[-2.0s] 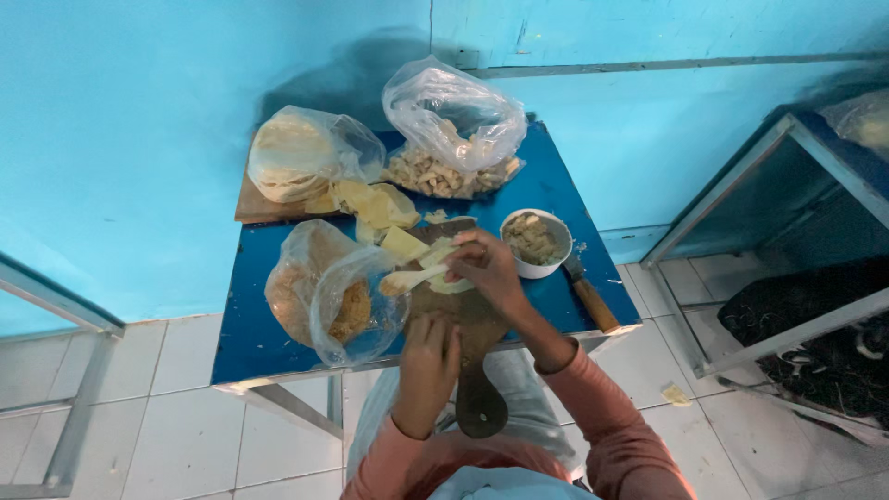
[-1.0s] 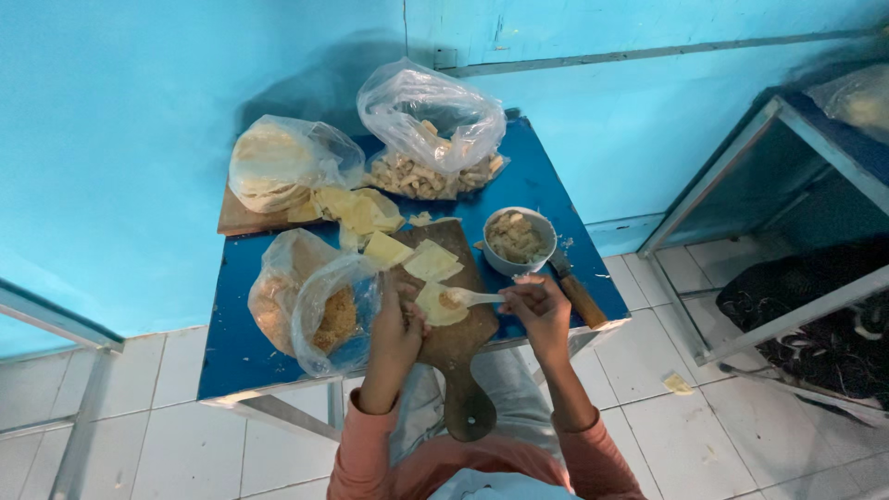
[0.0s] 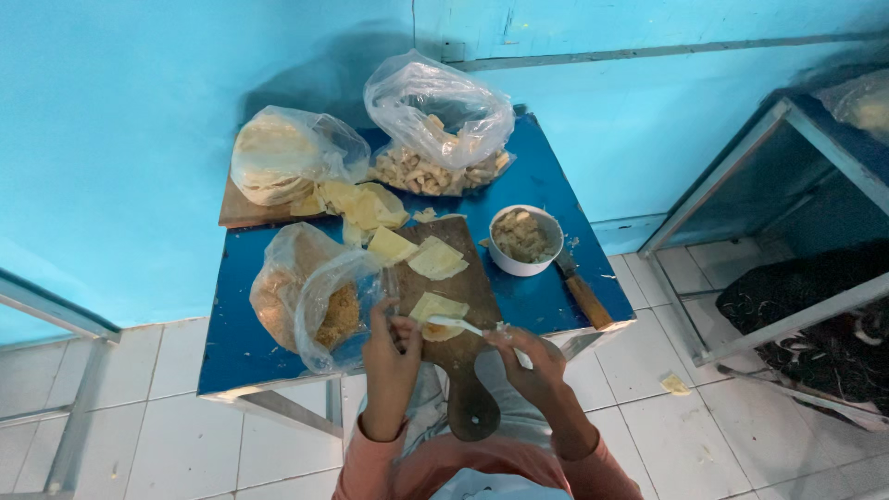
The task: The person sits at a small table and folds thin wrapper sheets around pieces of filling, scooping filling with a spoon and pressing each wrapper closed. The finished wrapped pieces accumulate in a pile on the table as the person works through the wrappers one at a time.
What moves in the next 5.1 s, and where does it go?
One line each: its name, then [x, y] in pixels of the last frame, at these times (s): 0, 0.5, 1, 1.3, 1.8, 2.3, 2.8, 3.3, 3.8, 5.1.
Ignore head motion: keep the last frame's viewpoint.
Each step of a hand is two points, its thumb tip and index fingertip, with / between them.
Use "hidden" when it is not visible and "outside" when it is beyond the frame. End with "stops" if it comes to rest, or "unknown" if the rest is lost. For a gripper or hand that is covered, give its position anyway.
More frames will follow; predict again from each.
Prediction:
white plastic spoon: [456, 324] [358, 310] stops
pale yellow wrapper sheet: [439, 314] [418, 315] [441, 313] [437, 311] [428, 309] [428, 310] [430, 309] [428, 308] [431, 311] [438, 282]
pale yellow wrapper sheet: [438, 258] [438, 258] [438, 258] [438, 258] [438, 258] [438, 258] [438, 258] [438, 258] [438, 258] [436, 313]
left hand: [417, 326]/[396, 301] [422, 335]/[424, 324] [431, 336]/[433, 325] [432, 338]/[434, 326] [428, 336]/[429, 324] [432, 348]/[432, 328] [422, 328]/[423, 317] [424, 330]/[420, 323] [422, 319]/[420, 315] [415, 313]/[411, 289]
right hand: [495, 340]/[503, 332] [427, 298]/[428, 257] [457, 329]/[466, 289] [451, 324]/[462, 287] [440, 334]/[434, 298] [442, 329]/[432, 293] [440, 322]/[439, 288] [438, 328]/[434, 297] [442, 314]/[428, 284] [438, 283]/[441, 252]

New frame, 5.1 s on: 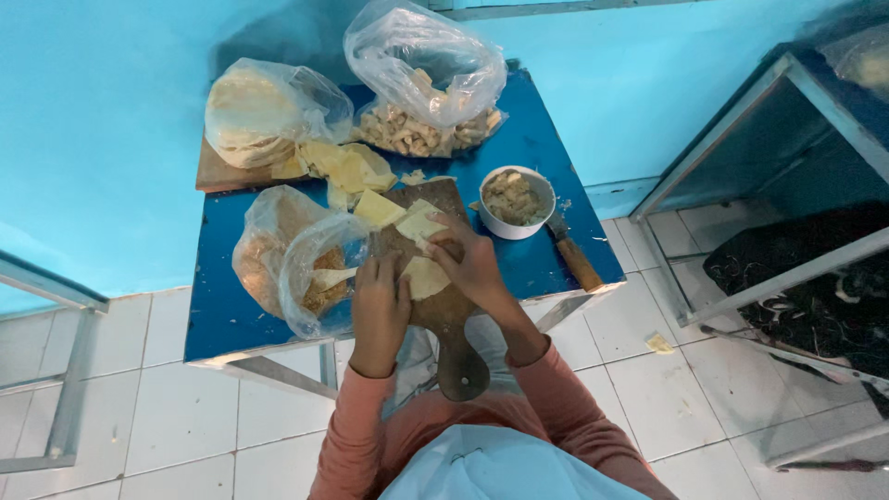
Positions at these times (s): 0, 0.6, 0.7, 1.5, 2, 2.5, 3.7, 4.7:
white plastic spoon: [338, 275] [338, 275] [338, 275] [338, 275] [338, 275] [342, 275] [360, 263] [442, 280]
pale yellow wrapper sheet: [428, 247] [462, 242] [468, 241] hidden hidden hidden hidden hidden
left hand: [405, 278]/[401, 254] [410, 288]/[404, 266] [403, 292]/[396, 273] [383, 308]/[377, 294] [391, 318]/[386, 304] [312, 337]/[300, 328] [329, 332]/[322, 324] [400, 281]/[396, 270]
right hand: [428, 248]/[430, 217] [453, 272]/[445, 229] [474, 247]/[459, 201] [425, 168]/[406, 149] [408, 167]/[390, 143] [378, 271]/[368, 250] [387, 245]/[388, 228] [481, 294]/[479, 292]

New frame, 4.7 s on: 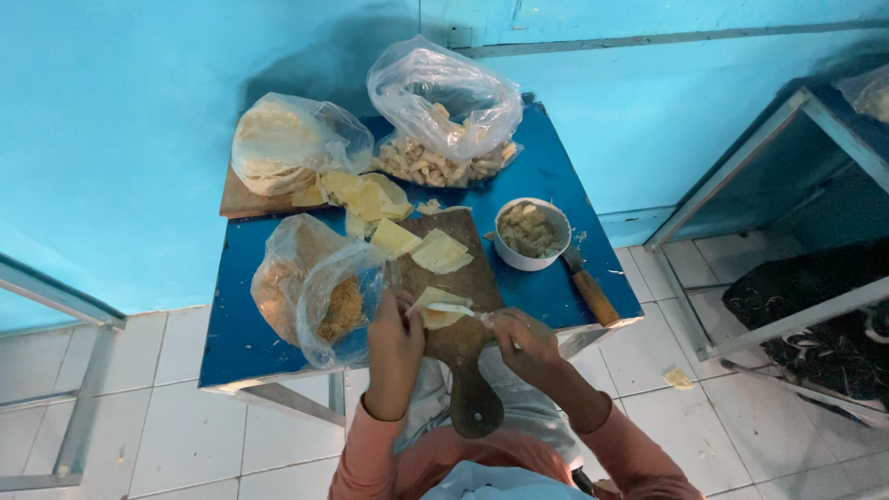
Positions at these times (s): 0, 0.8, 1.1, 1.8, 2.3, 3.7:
white plastic spoon: [456, 310] [376, 289] stops
pale yellow wrapper sheet: [440, 307] [441, 306] [443, 306] [437, 305] [433, 298] [428, 291]
left hand: [413, 309]/[410, 297] [427, 320]/[427, 310] [433, 319]/[433, 309] [433, 323]/[433, 312] [431, 323]/[435, 311] [424, 306]/[425, 299]
right hand: [494, 324]/[492, 322] [459, 297]/[468, 263] [462, 303]/[468, 273] [451, 326]/[444, 294] [449, 327]/[441, 293] [440, 309]/[431, 281]

